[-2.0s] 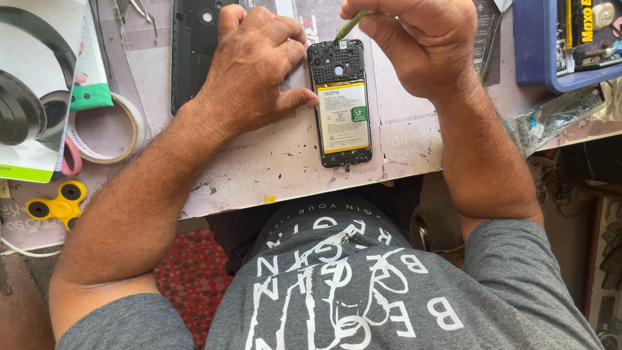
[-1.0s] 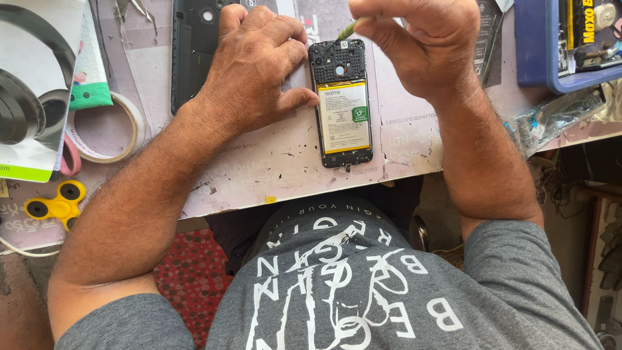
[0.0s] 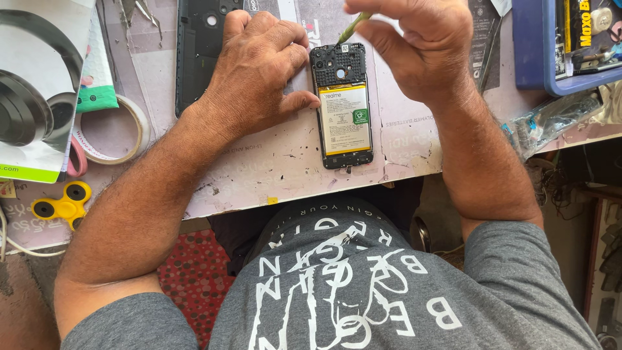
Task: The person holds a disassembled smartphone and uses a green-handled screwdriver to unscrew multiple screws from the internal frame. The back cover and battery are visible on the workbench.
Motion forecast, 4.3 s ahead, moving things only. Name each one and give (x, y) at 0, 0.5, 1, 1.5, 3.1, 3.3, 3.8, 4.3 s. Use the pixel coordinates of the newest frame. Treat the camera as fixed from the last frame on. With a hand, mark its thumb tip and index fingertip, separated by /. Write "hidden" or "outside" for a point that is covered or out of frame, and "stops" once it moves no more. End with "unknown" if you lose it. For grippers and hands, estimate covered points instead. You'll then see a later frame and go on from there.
green-handled screwdriver: (357, 21) (358, 22) (357, 23) (358, 25) (391, 14) (376, 32) (384, 34) (384, 33)
left hand: (317, 106)/(303, 59) (317, 108)/(303, 60) (315, 109)/(303, 59) (317, 103)/(302, 59) (191, 80)/(171, 56) (248, 83)/(225, 48) (314, 112)/(315, 74) (315, 118)/(316, 77)
right hand: (358, 25)/(357, 11) (363, 19)/(361, 10) (361, 21)/(361, 10) (362, 19)/(364, 4) outside (399, 14)/(409, 2) (401, 16)/(413, 4) (398, 17)/(406, 6)

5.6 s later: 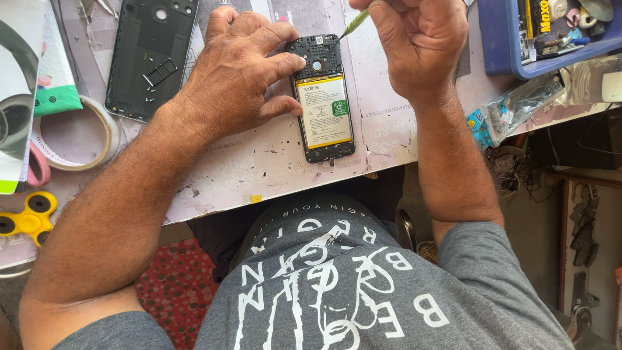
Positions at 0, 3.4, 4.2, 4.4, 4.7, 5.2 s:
green-handled screwdriver: (361, 18) hidden (351, 28) (357, 18) (355, 22) (355, 25)

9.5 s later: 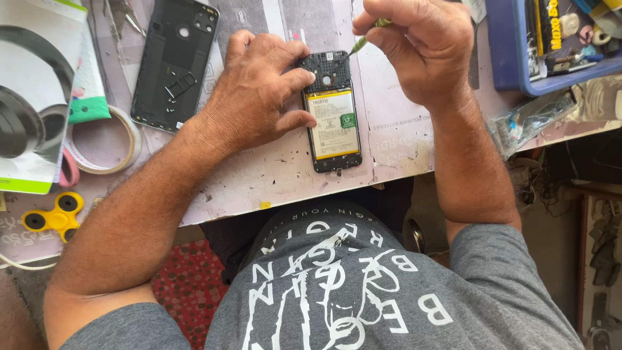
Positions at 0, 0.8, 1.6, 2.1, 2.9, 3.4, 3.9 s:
green-handled screwdriver: (364, 40) (372, 81) (346, 59) (368, 38) (368, 67) (353, 75) (333, 81)
left hand: (311, 126)/(308, 82) (323, 157)/(327, 127) (308, 101)/(298, 73) (236, 83)/(236, 83) (308, 123)/(302, 64) (308, 127)/(304, 65) (309, 127)/(302, 79)
right hand: (368, 29)/(367, 4) (371, 78)/(374, 66) (356, 53)/(372, 26) (392, 28)/(414, 8) (372, 65)/(401, 37) (356, 79)/(384, 46) (333, 89)/(348, 69)

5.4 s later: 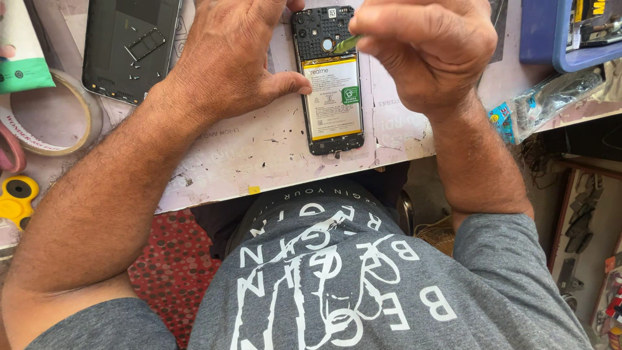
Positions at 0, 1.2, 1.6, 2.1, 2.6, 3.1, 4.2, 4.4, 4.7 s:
green-handled screwdriver: (352, 43) (354, 39) (357, 37) (364, 32) (361, 35) (363, 35) (375, 23) (380, 25) (376, 29)
left hand: (304, 92)/(293, 13) (306, 88)/outside (306, 87)/outside (307, 86)/outside (311, 89)/outside (312, 87)/outside (310, 84)/(307, 7) (310, 79)/(307, 18) (314, 70)/(304, 51)
right hand: (354, 46)/(362, 24) (355, 41)/(363, 16) (364, 38)/(369, 10) (363, 40)/(373, 12) (365, 42)/(372, 18) (363, 41)/(369, 14) (378, 22)/outside (385, 27)/outside (384, 37)/outside

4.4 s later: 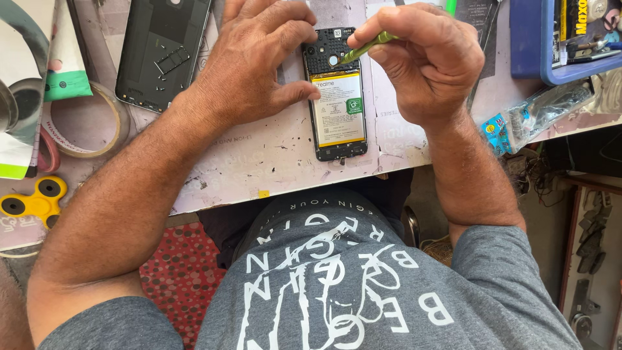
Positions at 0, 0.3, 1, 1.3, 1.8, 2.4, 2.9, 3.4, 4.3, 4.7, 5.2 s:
green-handled screwdriver: (365, 47) (360, 49) (385, 43) (375, 47) (375, 45) (361, 60) (363, 58) (371, 52) (373, 49) (370, 52) (368, 57)
left hand: (311, 96)/(307, 44) (313, 87)/(304, 70) (160, 66)/(154, 57) (254, 88)/(248, 50) (310, 99)/(307, 47) (312, 104)/(311, 25) (314, 104)/outside (315, 105)/outside (314, 104)/outside (314, 109)/outside (313, 103)/outside
right hand: (371, 48)/(381, 15) (368, 56)/(380, 19) (395, 39)/(411, 17) (377, 47)/(392, 20) (378, 42)/(394, 17) (358, 57)/(374, 35) (365, 63)/(371, 39) (374, 45)/(382, 23) (376, 45)/(384, 22) (371, 52)/(381, 24) (373, 53)/(382, 31)

